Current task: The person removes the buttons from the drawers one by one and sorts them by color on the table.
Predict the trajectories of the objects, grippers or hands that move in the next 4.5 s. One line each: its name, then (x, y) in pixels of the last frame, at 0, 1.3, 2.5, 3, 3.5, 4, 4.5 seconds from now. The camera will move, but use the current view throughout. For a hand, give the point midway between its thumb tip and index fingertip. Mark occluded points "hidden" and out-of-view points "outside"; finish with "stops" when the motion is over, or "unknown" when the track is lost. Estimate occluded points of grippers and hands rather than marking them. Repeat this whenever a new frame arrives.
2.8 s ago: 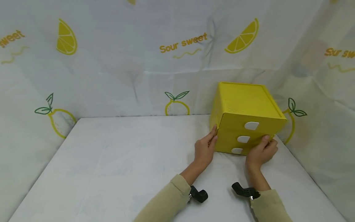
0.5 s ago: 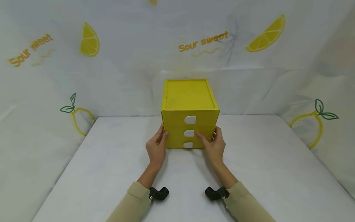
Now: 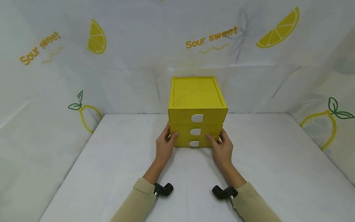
left hand: (178, 126) (177, 126) (176, 93) (178, 93) (178, 93) (174, 98) (175, 100)
right hand: (216, 130) (220, 128) (209, 119) (202, 116) (200, 118) (202, 121) (203, 125)

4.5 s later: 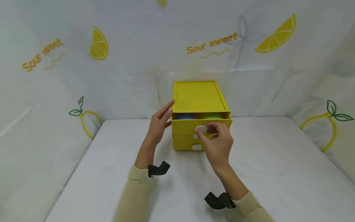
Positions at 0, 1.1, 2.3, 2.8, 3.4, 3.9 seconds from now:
yellow drawer with white handle: (201, 126) (203, 130) (203, 135) stops
right hand: (205, 128) (208, 138) (209, 149) (223, 138) (214, 127) (211, 132)

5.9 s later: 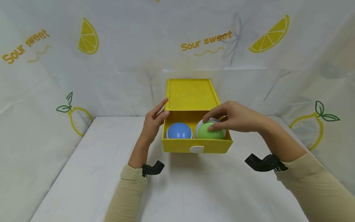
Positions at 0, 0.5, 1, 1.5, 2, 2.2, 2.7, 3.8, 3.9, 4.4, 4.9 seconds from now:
green button with white base: (210, 130) (210, 129) (215, 118) (240, 108) (245, 115) (243, 120) (238, 130) stops
right hand: (211, 128) (211, 128) (225, 110) (256, 106) (257, 115) (254, 118) (247, 126) (251, 127) (253, 125) (245, 117) (210, 118)

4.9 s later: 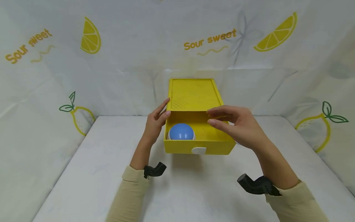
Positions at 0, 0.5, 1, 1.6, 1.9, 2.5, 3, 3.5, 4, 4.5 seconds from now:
blue button with white base: (181, 133) (181, 133) (181, 132) (180, 132) (180, 131) (184, 127) (207, 115) (237, 116) (254, 120) (264, 126)
right hand: (213, 119) (191, 126) (185, 128) (184, 127) (182, 128) (188, 121) (216, 109) (250, 111) (267, 116) (276, 121)

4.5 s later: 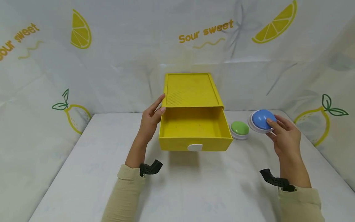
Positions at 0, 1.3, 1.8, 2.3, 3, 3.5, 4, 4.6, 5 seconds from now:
blue button with white base: (262, 121) (261, 130) stops
right hand: (275, 116) (275, 126) (275, 127) (271, 121) (236, 128) (213, 146) (203, 148) (201, 143) (200, 137)

